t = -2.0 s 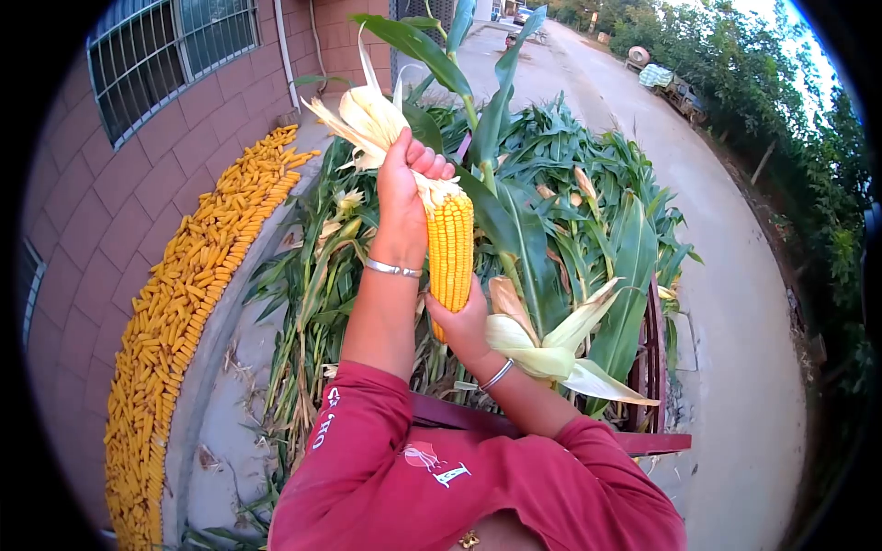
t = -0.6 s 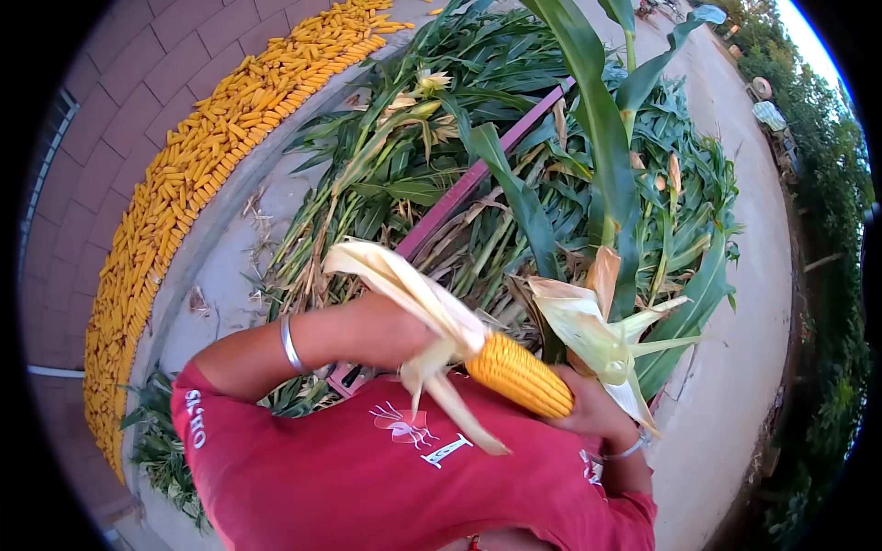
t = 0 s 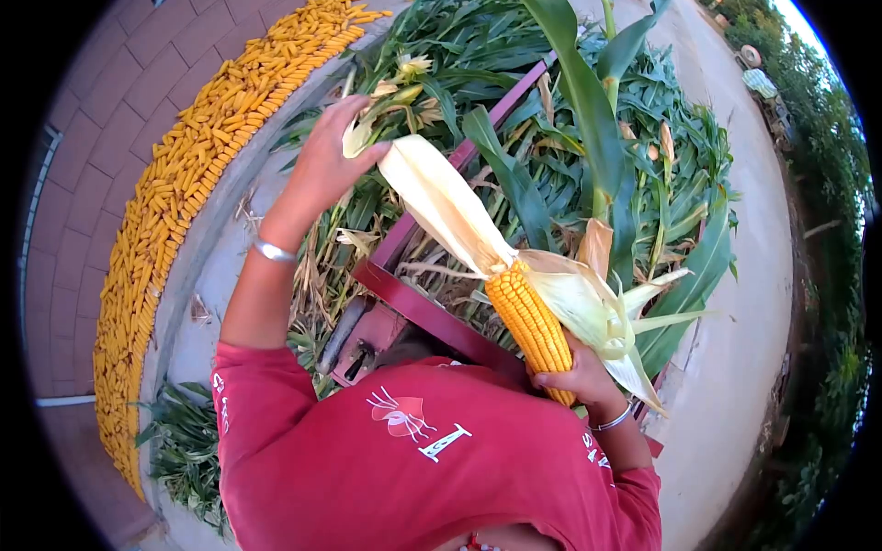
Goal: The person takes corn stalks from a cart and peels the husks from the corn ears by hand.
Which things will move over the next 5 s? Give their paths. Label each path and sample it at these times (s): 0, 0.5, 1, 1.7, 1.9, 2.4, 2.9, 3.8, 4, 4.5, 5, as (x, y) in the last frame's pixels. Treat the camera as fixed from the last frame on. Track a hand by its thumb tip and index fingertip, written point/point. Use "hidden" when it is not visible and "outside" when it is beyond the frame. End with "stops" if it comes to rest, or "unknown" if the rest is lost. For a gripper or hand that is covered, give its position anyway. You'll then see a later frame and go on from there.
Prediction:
yellow corn ear: (531, 326) (530, 330) (524, 341) (525, 359) (526, 357) (549, 404) (553, 427) (562, 340) (571, 336) (576, 309) (548, 211)
bunch of pale corn husks: (444, 204) (435, 229) (425, 233) (411, 270) (420, 267) (431, 319) (450, 331) (525, 165) (496, 155) (548, 83) (509, 30)
left hand: (380, 142)/(369, 102) (461, 259)/(469, 245) (462, 287)/(471, 274) (456, 316)/(457, 301) (460, 318)/(461, 305) (443, 377)/(447, 365) (456, 393)/(454, 380) (544, 283)/(552, 224) (557, 276)/(570, 210) (598, 137)/(583, 194) (515, 15)/(513, 52)
right hand: (537, 381)/(533, 331) (539, 389)/(540, 327) (534, 396)/(534, 349) (545, 408)/(540, 365) (548, 404)/(543, 363) (590, 446)/(574, 396) (583, 470)/(580, 413) (552, 399)/(553, 338) (555, 392)/(555, 338) (561, 363)/(561, 312) (500, 251)/(510, 228)

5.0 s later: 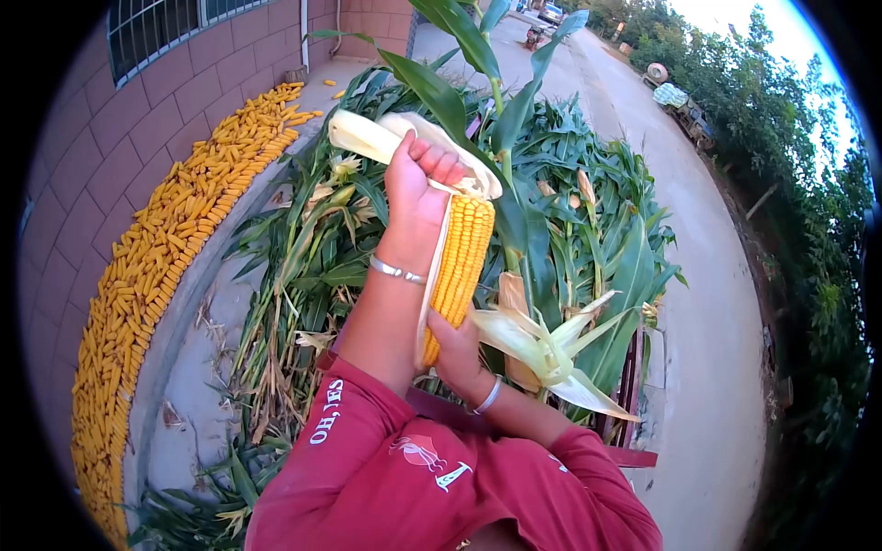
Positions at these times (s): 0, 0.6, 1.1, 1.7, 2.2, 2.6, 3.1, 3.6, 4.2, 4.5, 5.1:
yellow corn ear: (458, 273) (420, 279) (413, 321) (406, 308) (398, 278) (395, 280) (402, 336) (398, 311) (431, 339) (409, 321) (99, 225)
bunch of pale corn husks: (407, 142) (360, 183) (330, 200) (289, 202) (315, 192) (298, 213) (358, 186) (304, 201) (316, 218) (313, 274) (342, 300)
left hand: (410, 127)/(411, 159) (359, 169)/(378, 168) (364, 254)/(398, 206) (335, 186)/(333, 237) (355, 173)/(354, 206) (325, 191)/(338, 225) (383, 240)/(387, 272) (331, 194)/(334, 217) (356, 237)/(355, 237) (427, 351)/(423, 334) (193, 263)/(206, 254)
right hand: (429, 312)/(435, 294) (422, 328)/(440, 284) (430, 371)/(421, 341) (418, 373)/(413, 332) (392, 323)/(412, 296) (392, 324)/(423, 273) (414, 376)/(399, 341) (403, 338)/(380, 323) (430, 350)/(428, 344) (432, 345)/(430, 322) (535, 420)/(538, 407)

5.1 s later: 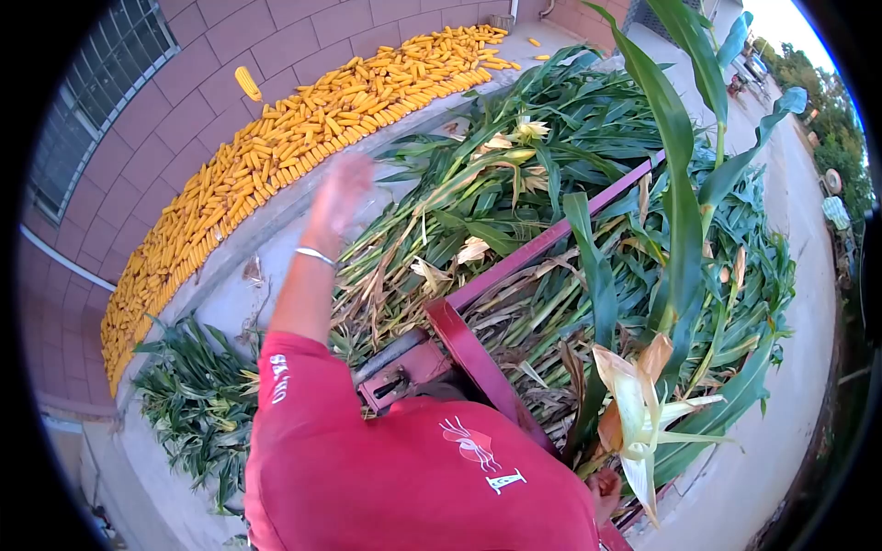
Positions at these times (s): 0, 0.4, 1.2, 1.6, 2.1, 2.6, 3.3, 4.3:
leafy corn stalk with an opened husk: (659, 344) (669, 345) (755, 347) (762, 258) (752, 184) (600, 149) (552, 190) (552, 190)
left hand: (347, 158)/(364, 155) (571, 348)/(576, 352) (690, 490)/(689, 483) (760, 361)/(755, 357) (766, 260)/(751, 243) (548, 242)/(548, 246) (534, 347)/(529, 343) (545, 385)/(538, 381)
right hand: (587, 473)/(597, 463) (581, 472)/(599, 467) (806, 289)/(813, 279) (597, 533)/(629, 513) (645, 477)/(639, 485) (550, 230)/(545, 233) (602, 480)/(600, 485) (616, 486)/(614, 493)

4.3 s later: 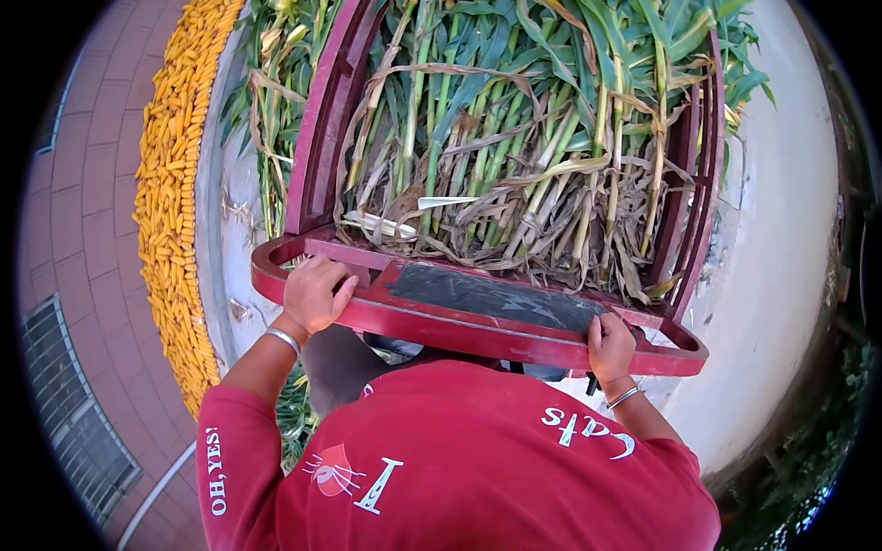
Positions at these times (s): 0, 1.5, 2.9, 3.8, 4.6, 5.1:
left hand: (357, 279)/(346, 280) (347, 288)/(336, 286) (346, 279)/(334, 280) (217, 355)/(230, 357) (155, 353)/(162, 355) (197, 379)/(214, 388)
right hand: (597, 319)/(601, 329) (597, 320)/(597, 328) (593, 320)/(601, 320) (506, 492)/(515, 483) (666, 537)/(664, 533) (627, 346)/(630, 339)

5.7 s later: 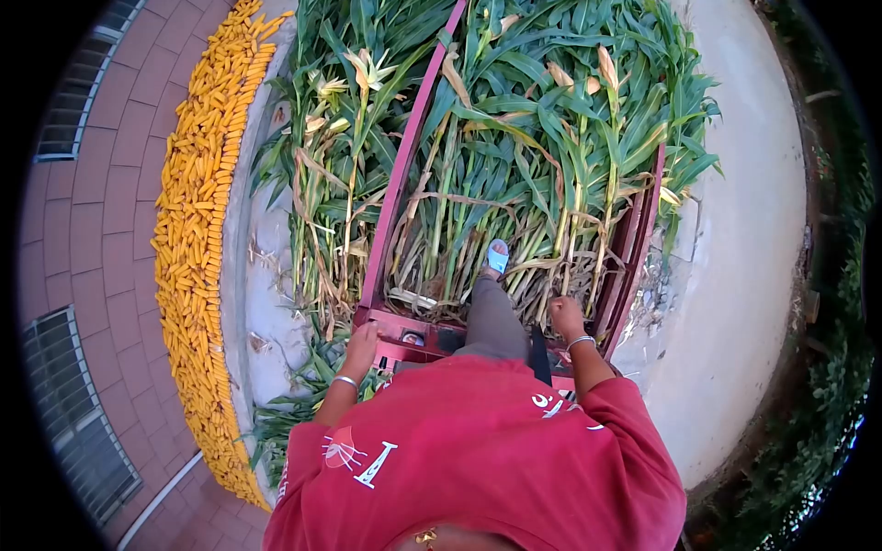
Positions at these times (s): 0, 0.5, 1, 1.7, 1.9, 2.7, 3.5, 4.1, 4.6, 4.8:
left hand: (375, 325)/(382, 331) (373, 345)/(376, 355) (388, 324)/(391, 337) (466, 217)/(465, 233) (500, 197)/(497, 212) (510, 193)/(498, 204) (361, 303)/(368, 311) (416, 208)/(412, 216) (424, 191)/(416, 188) (422, 198)/(411, 192)
right hand: (556, 302)/(556, 303) (559, 348)/(559, 350) (549, 365)/(552, 368) (591, 294)/(591, 296) (612, 287)/(612, 290) (647, 278)/(648, 280) (559, 208)/(558, 199) (536, 249)/(537, 251) (466, 218)/(470, 216) (445, 210)/(451, 209)

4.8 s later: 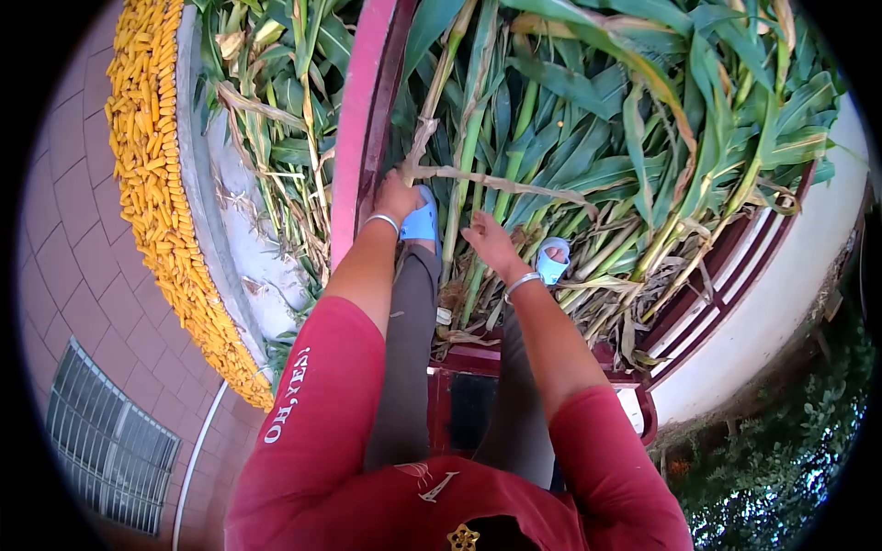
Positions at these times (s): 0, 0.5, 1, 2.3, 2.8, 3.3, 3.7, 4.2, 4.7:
pair of leafy corn stalks: (464, 48) (467, 50) outside (767, 126) (741, 150) (674, 111) (658, 115) (663, 126) (677, 107)
left hand: (417, 188)/(394, 167) (421, 206)/(408, 189) (419, 378)/(385, 322) (319, 307)/(314, 296) (401, 311)/(387, 297) (407, 165)/(403, 151) (391, 180)/(398, 166) (388, 167)/(397, 156) (406, 182)/(407, 166)
right hand: (465, 230)/(476, 213) (444, 210)/(454, 193) (448, 347)/(443, 303) (689, 427)/(709, 405) (667, 395)/(682, 382) (633, 335)/(648, 320) (613, 323)/(626, 312) (593, 354)/(608, 346) (596, 369)/(614, 361)

